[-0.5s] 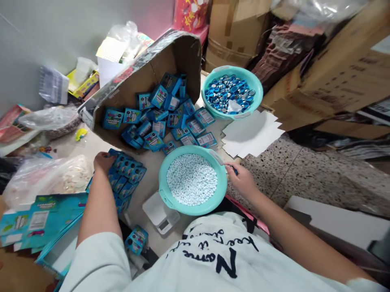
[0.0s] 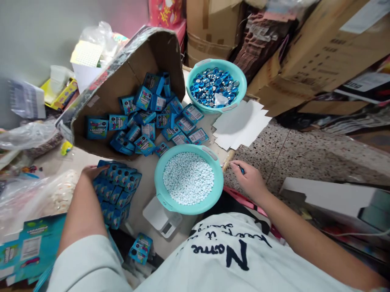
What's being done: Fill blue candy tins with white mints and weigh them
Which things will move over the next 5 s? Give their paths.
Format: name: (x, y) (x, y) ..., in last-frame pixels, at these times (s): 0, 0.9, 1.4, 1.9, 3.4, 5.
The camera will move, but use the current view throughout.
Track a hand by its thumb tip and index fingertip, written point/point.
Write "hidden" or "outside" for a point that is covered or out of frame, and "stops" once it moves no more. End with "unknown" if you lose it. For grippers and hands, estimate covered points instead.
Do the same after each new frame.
small blue candy pack: (242, 170) (169, 204) (97, 175) hidden (108, 164) hidden
left hand: (102, 158)/(98, 157) (172, 208)/(173, 204) (106, 169)/(101, 168) unknown
right hand: (231, 164)/(227, 165) (162, 204)/(159, 200) (188, 182)/(186, 185) (207, 170)/(203, 175) (205, 170)/(206, 175) (115, 176)/(114, 172)

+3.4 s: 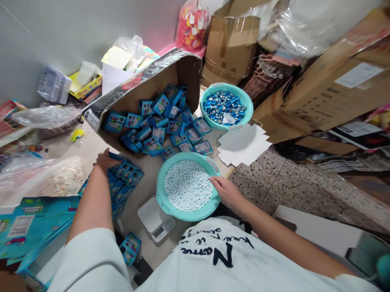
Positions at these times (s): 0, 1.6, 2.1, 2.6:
left hand: (123, 159)/(109, 149) outside unknown
right hand: (208, 178)/(207, 183) (120, 169)/(120, 165) (132, 172)/(124, 170) (127, 176)/(122, 178)

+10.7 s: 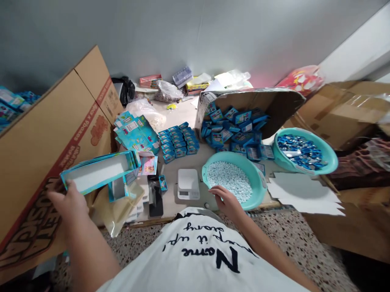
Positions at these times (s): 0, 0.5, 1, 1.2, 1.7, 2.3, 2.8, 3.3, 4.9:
large teal display box with white interior: (99, 173) (107, 142) (118, 145) stops
narrow teal cardboard tray: (120, 187) (120, 187) (122, 179) (118, 177) (161, 164) (195, 181) (191, 182) (189, 180) (188, 178)
left hand: (71, 181)/(59, 180) (103, 145)/(96, 141) (126, 169)/(119, 168) (130, 185)/(124, 180) (154, 182)/(154, 180) (192, 181)/(188, 178) (171, 159)/(169, 154) (169, 157)/(166, 151) (175, 155)/(173, 147)
right hand: (216, 194)/(206, 192) (217, 207)/(209, 205) (223, 211)/(216, 206) (220, 208)/(214, 205) (221, 205)/(214, 202) (241, 220)/(233, 217) (216, 214)/(209, 209) (191, 201)/(189, 201) (194, 200)/(189, 201)

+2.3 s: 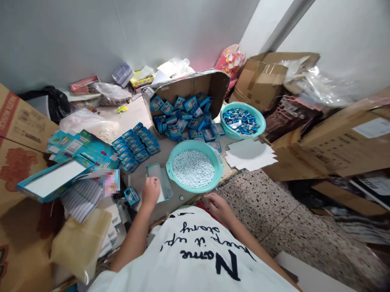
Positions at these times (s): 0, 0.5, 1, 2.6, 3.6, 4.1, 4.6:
bunch of blue candy packs: (129, 162) (129, 162) (129, 162) (126, 157) (131, 160) (124, 164) (154, 172)
left hand: (159, 181)/(156, 179) (134, 167)/(129, 163) (129, 166)/(125, 160) (136, 161)/(131, 154) (136, 169)/(132, 151) (129, 169)/(121, 152) (153, 181)/(156, 161)
right hand: (208, 200)/(202, 200) (187, 204)/(180, 202) (164, 201)/(162, 202) (167, 199)/(163, 202) (167, 199)/(165, 199) (169, 203)/(166, 202) (164, 207)/(165, 202)

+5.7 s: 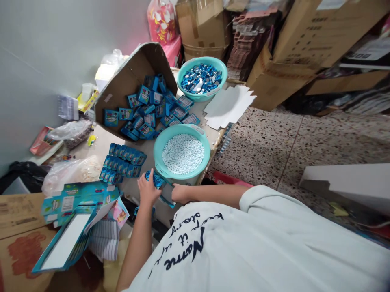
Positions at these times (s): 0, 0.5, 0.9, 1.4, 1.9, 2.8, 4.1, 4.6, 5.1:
bunch of blue candy packs: (156, 180) (153, 182) (153, 182) (153, 182) (153, 182) (152, 186) (154, 188) stops
bunch of blue candy packs: (112, 176) (111, 175) (115, 173) (120, 176) (119, 201) (168, 199) (172, 202) stops
left hand: (162, 186)/(151, 169) (128, 172)/(108, 171) (119, 177)/(101, 168) (123, 179)/(107, 169) (121, 210)/(97, 195) (170, 212)/(163, 189) (173, 214)/(169, 195) (179, 221)/(175, 205) (179, 220)/(177, 206)
right hand: (178, 205)/(176, 202) (178, 205)/(176, 200) (177, 202)/(178, 201) (177, 205)/(175, 201) (174, 205)/(173, 203) (149, 189)/(141, 182) stops

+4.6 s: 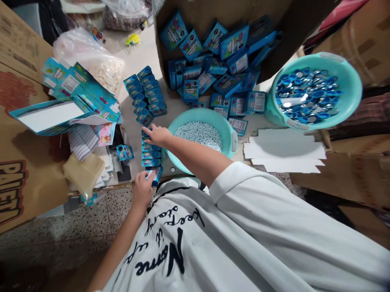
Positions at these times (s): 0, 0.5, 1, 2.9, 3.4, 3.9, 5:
large teal display box with white interior: (52, 116) (52, 116) (52, 116) (52, 116) (52, 116) (52, 116) (17, 127)
narrow teal cardboard tray: (152, 156) (150, 157) (151, 155) (123, 105) (128, 108) (120, 99) (113, 102)
bunch of blue candy packs: (151, 144) (149, 145) (149, 144) (120, 99) (126, 101) (118, 90) (108, 90)
bunch of blue candy packs: (152, 165) (151, 164) (153, 164) (127, 112) (133, 115) (123, 108) (116, 112)
left hand: (146, 184)/(153, 172) (146, 184)/(154, 173) (158, 169)/(150, 154) unknown
right hand: (145, 141)/(143, 129) (144, 141)/(143, 129) (144, 143)/(143, 130) (103, 87)/(114, 87) (112, 92)/(122, 93) (116, 93)/(121, 92) (166, 145)/(161, 144)

